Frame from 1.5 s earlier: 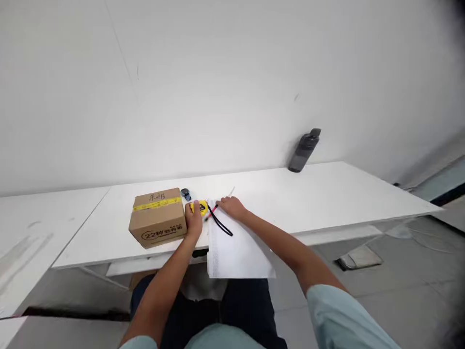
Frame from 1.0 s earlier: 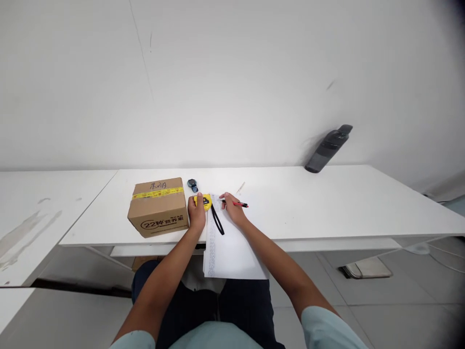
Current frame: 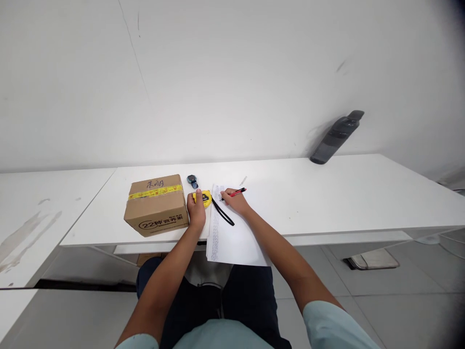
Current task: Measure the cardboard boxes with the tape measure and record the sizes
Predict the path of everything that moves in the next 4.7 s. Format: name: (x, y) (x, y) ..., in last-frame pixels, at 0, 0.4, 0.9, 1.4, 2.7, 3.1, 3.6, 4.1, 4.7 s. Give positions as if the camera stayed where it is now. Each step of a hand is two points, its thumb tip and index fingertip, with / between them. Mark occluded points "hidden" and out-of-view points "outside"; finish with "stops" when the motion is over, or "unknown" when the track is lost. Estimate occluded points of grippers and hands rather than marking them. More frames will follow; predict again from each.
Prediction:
yellow tape measure: (204, 199) (205, 199) (205, 199) (206, 199) (206, 200) (214, 264) (196, 244) (219, 210) (241, 182)
red and black pen: (234, 194) (234, 194) (235, 193) (234, 193) (231, 198) (212, 212) stops
left hand: (198, 188)/(200, 197) (199, 189)/(200, 198) (199, 189)/(200, 198) (200, 189)/(201, 197) (201, 189)/(202, 197) (231, 291)/(218, 251) (164, 261)/(185, 247) (116, 244)/(116, 260) (100, 219)/(99, 227)
right hand: (221, 193)/(225, 201) (221, 194)/(225, 202) (222, 193)/(226, 201) (222, 193)/(228, 201) (223, 191)/(222, 192) (215, 219)/(209, 205) (195, 258)/(192, 222) (219, 225)/(222, 197) (238, 190)/(244, 170)

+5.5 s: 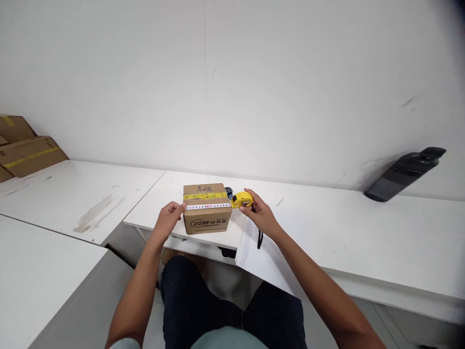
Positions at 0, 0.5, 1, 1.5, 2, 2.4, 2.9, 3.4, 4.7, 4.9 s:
yellow tape measure: (243, 200) (241, 200) (240, 200) (241, 203) (206, 248) (214, 225) (218, 218) (240, 238) (246, 243) (236, 250)
left hand: (187, 204)/(180, 214) (186, 203)/(177, 215) (187, 205)/(180, 211) (181, 203)/(178, 213) (211, 180)/(204, 182) (212, 182)/(205, 186) (213, 180)/(205, 185) (231, 215)/(225, 220) (164, 213)/(184, 205) (213, 244)/(215, 261)
right hand: (241, 208)/(243, 190) (240, 207)/(242, 189) (239, 208)/(241, 190) (241, 212)/(243, 195) (210, 257)/(206, 243) (213, 229)/(214, 212) (214, 221)/(218, 204) (232, 241)/(243, 227) (254, 244)/(251, 227) (243, 265)/(245, 236)

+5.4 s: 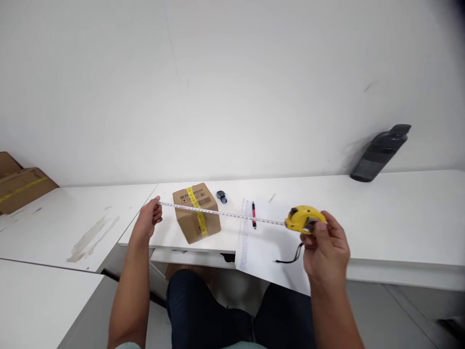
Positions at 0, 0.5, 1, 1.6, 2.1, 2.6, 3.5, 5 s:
yellow tape measure: (305, 220) (297, 214) (245, 208) (225, 207) (226, 212) (235, 292) (232, 201) (239, 201)
red and black pen: (254, 215) (254, 215) (254, 215) (254, 215) (254, 215) (254, 215) (253, 212) (265, 207)
left hand: (162, 196)/(154, 209) (178, 186)/(171, 195) (185, 197)/(181, 199) (188, 199)/(188, 200) (179, 198)/(174, 206) (219, 285)/(235, 289) (243, 203)/(235, 203) (247, 206)/(239, 196)
right hand: (316, 221)/(321, 213) (311, 219)/(315, 210) (252, 214)/(252, 205) (232, 216)/(230, 204) (233, 222)/(235, 203) (241, 305)/(235, 285) (253, 200)/(248, 195) (251, 204)/(259, 214)

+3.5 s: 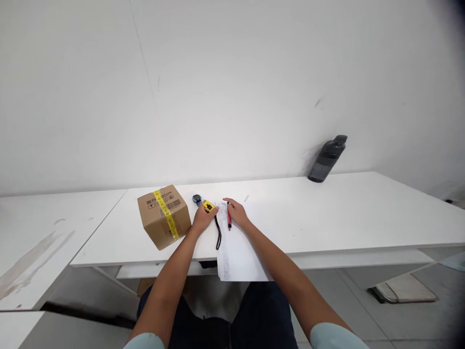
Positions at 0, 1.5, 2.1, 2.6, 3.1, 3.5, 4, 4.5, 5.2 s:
yellow tape measure: (208, 207) (215, 206) (214, 206) (213, 204) (214, 204) (215, 204) (216, 205) (216, 205) (213, 253)
red and black pen: (229, 216) (239, 211) (239, 212) (240, 211) (241, 210) (240, 210) (242, 210) (243, 212) (222, 209)
left hand: (219, 209)/(211, 208) (223, 211)/(215, 201) (223, 206)/(215, 201) (223, 206)/(214, 200) (223, 206)/(215, 201) (224, 208)/(215, 201) (225, 207)/(216, 202) (224, 208)/(216, 201) (196, 253)/(204, 240)
right hand: (228, 204)/(224, 200) (227, 209)/(234, 219) (227, 208)/(235, 218) (228, 208)/(234, 218) (229, 208)/(235, 217) (229, 208)/(235, 218) (231, 208)/(235, 218) (239, 207)/(237, 204) (212, 257)/(211, 237)

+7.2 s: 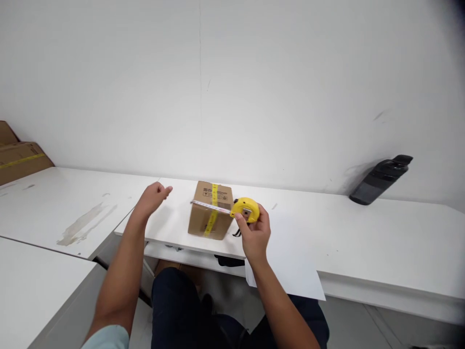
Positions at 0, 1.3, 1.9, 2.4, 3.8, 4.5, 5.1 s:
cardboard box with yellow tape: (211, 210) (211, 210) (216, 213) (217, 210) (207, 221) (217, 214) (217, 214)
yellow tape measure: (245, 210) (288, 241) (242, 212) (243, 211) (241, 222) (310, 225) (251, 218)
left hand: (176, 189)/(168, 196) (207, 173)/(199, 179) (211, 184)/(205, 193) (213, 183)/(207, 188) (182, 217)/(187, 215) (171, 195)/(164, 203) (201, 206)/(195, 215)
right hand: (237, 214)/(250, 202) (278, 244)/(303, 236) (238, 214)/(247, 202) (240, 217)/(249, 207) (237, 215)/(242, 213) (304, 217)/(316, 214) (244, 214)/(251, 207)

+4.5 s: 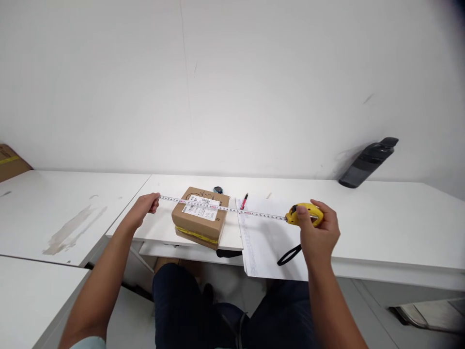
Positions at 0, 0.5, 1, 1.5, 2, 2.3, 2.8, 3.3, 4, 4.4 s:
yellow tape measure: (304, 214) (247, 212) (290, 248) (248, 306) (262, 248) (258, 229) (233, 194) (227, 191) stops
red and black pen: (243, 202) (243, 202) (243, 202) (243, 202) (244, 200) (247, 190) (273, 199) (264, 210) (262, 205) (263, 206)
white paper sheets with notes: (272, 238) (272, 238) (272, 238) (272, 238) (272, 238) (272, 236) (264, 232) stops
left hand: (162, 193)/(155, 203) (195, 203)/(189, 212) (162, 227)/(155, 239) unknown
right hand: (299, 206)/(310, 202) (239, 208)/(246, 200) (284, 250)/(289, 235) (245, 318)/(243, 304) (258, 199)/(250, 194) (254, 197)/(253, 199) (265, 196)/(267, 196) (252, 206)/(251, 209) (250, 203)/(250, 214) (250, 203)/(250, 213)

